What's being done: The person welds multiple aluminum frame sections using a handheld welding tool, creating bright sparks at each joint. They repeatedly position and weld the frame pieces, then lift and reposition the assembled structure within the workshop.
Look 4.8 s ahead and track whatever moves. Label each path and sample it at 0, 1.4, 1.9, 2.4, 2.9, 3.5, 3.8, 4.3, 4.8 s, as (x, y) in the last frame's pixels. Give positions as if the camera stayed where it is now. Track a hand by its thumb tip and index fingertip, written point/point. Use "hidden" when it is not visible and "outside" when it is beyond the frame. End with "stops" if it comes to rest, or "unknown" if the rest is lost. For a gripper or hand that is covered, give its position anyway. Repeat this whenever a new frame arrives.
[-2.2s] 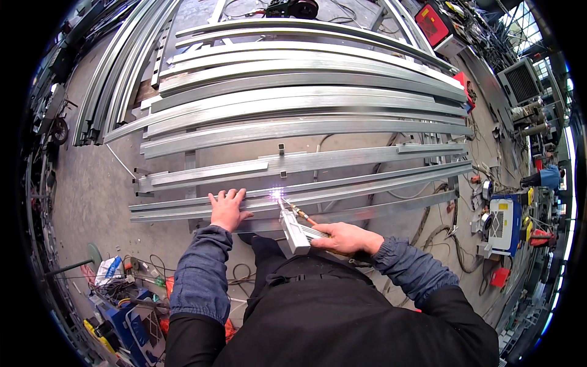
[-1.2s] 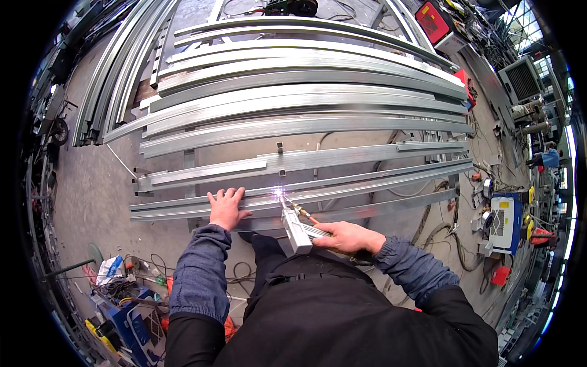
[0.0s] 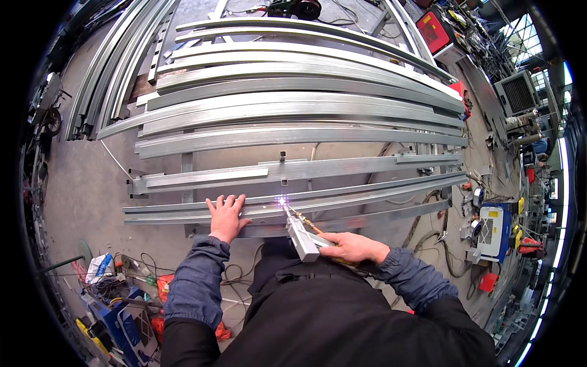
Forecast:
handheld laser welding gun: (305, 242) (314, 185) (313, 182) (314, 183) (315, 184) (321, 188) (366, 182) (428, 198) (447, 231)
left hand: (250, 222)/(243, 196) (251, 224)/(242, 199) (251, 225)/(242, 199) (249, 223)/(242, 201) (249, 222)/(241, 201) (248, 225)/(239, 199) (250, 225)/(236, 196) (352, 214)/(353, 186) (353, 209)/(356, 181)
right hand: (321, 251)/(315, 238) (329, 181)/(332, 195) (328, 179)/(330, 193) (329, 179)/(330, 194) (331, 181)/(332, 195) (336, 184)/(340, 197) (386, 185)/(384, 196) (438, 206)/(426, 210) (456, 241)/(449, 236)

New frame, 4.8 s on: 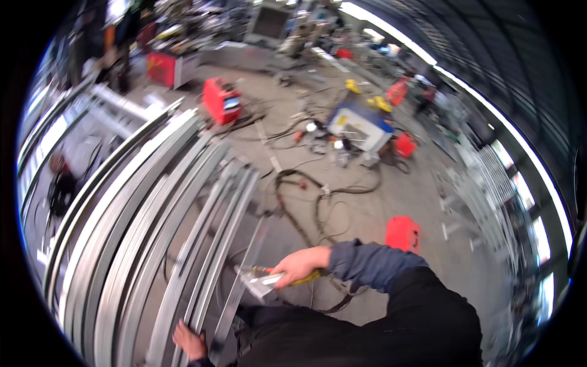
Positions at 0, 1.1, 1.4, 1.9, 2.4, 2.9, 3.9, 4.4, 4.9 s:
handheld laser welding gun: (260, 287) (241, 270) (240, 268) (239, 267) (240, 266) (241, 265) (241, 262) (243, 242) (213, 229)
left hand: (204, 335)/(178, 322) (210, 308)/(187, 301) stops
right hand: (276, 287)/(273, 280) (254, 261)/(250, 259) (253, 259)/(250, 257) (251, 257)/(245, 256) (251, 256)/(244, 255) (252, 254)/(245, 254) (252, 252)/(247, 252) (252, 231)/(245, 237) (217, 218)/(228, 222)

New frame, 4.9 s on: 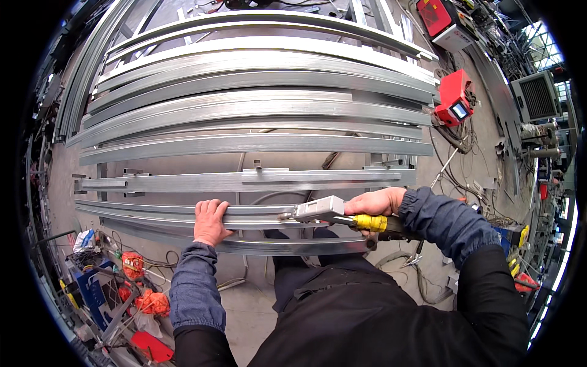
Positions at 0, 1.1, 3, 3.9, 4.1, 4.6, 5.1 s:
handheld laser welding gun: (323, 210) (318, 204) (410, 259) (428, 244) stops
left hand: (232, 229)/(228, 204) (232, 231)/(229, 206) (321, 232)/(324, 203) (367, 223)/(368, 198) stops
right hand: (339, 209)/(341, 224) (337, 201)/(335, 216) (421, 273)/(416, 258) (441, 252)/(431, 243) stops

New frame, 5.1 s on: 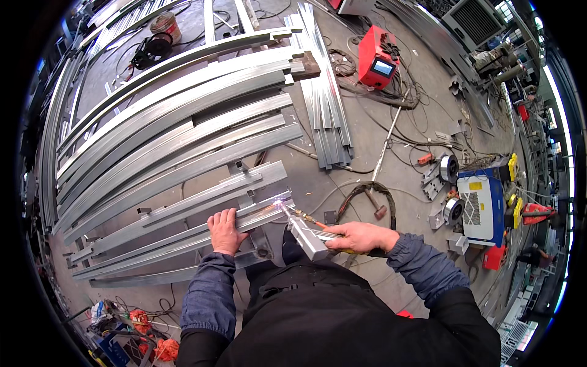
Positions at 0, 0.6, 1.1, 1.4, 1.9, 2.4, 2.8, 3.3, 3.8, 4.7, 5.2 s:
handheld laser welding gun: (310, 239) (313, 238) (312, 237) (313, 237) (321, 236) (318, 186) (306, 169) (299, 164) (303, 164) (314, 171) (278, 260)
left hand: (249, 232)/(235, 210) (249, 232)/(235, 209) (248, 232)/(235, 209) (249, 232)/(234, 210) (250, 232)/(236, 209) (247, 234)/(236, 210) (247, 234)/(236, 210) (247, 235)/(236, 212) (246, 235)/(236, 212) (246, 234)/(235, 209) (212, 226)/(205, 211)
right hand: (327, 245)/(321, 236) (330, 244)/(323, 237) (331, 244)/(324, 235) (331, 244)/(325, 235) (343, 242)/(330, 230) (340, 189)/(345, 203) (325, 166)/(336, 182) (321, 162)/(331, 173) (322, 162)/(333, 177) (336, 169)/(342, 182) (314, 258)/(302, 254)

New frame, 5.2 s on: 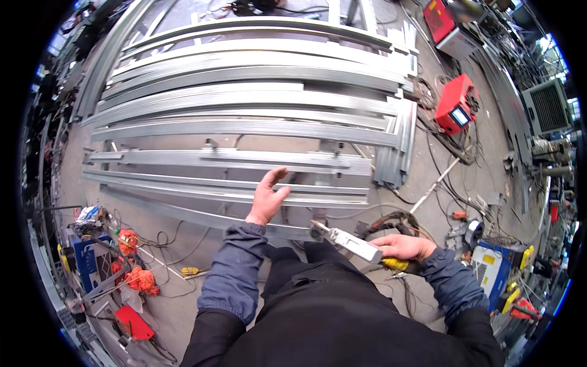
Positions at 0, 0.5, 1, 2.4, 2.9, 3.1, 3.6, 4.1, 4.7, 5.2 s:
handheld laser welding gun: (355, 245) (257, 224) (262, 205) (294, 212) stops
long metal beam with channel rail: (209, 189) (209, 189) (209, 189) (146, 177) (145, 183) (128, 188) (83, 189) (75, 163) (70, 122) (74, 113)
left hand: (287, 188)/(286, 171) (215, 305)/(213, 302) (230, 338)/(230, 338) (113, 177)/(115, 165) (112, 180)/(113, 175) (97, 188)/(96, 180) (73, 195)/(72, 186) (69, 190)/(67, 184) (62, 172)/(62, 168) (62, 149)/(64, 146)
right hand: (375, 255)/(362, 248) (260, 225)/(278, 222) (269, 206)/(279, 201) (194, 172)/(199, 174) (201, 188)/(215, 182) (183, 199)/(193, 187) (90, 187)/(94, 181) (75, 149)/(77, 149) (64, 136)/(68, 136) (69, 129)/(74, 131)

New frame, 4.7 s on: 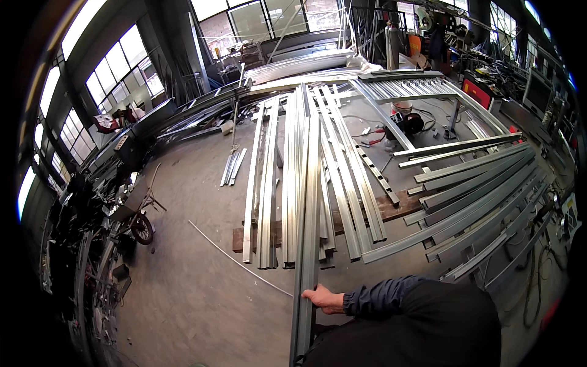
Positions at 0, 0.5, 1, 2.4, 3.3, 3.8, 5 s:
long metal beam with channel rail: (306, 266) (278, 253) (280, 187) (299, 166) stops
long narrow metal channel: (491, 229) (491, 229) (491, 229) (491, 229) (491, 229) (491, 229) (515, 215)
left hand: (289, 366)/(278, 359) (259, 323)/(252, 317) (266, 287)/(261, 284) (279, 312)/(276, 300) (435, 271)/(435, 263) (442, 264)/(441, 248) (461, 286)/(459, 279)
right hand: (302, 294)/(305, 294) (270, 282)/(281, 285) (285, 213)/(287, 209) (317, 226)/(327, 219) (434, 339)/(433, 337) (459, 346)/(455, 346) (502, 230)/(500, 233)

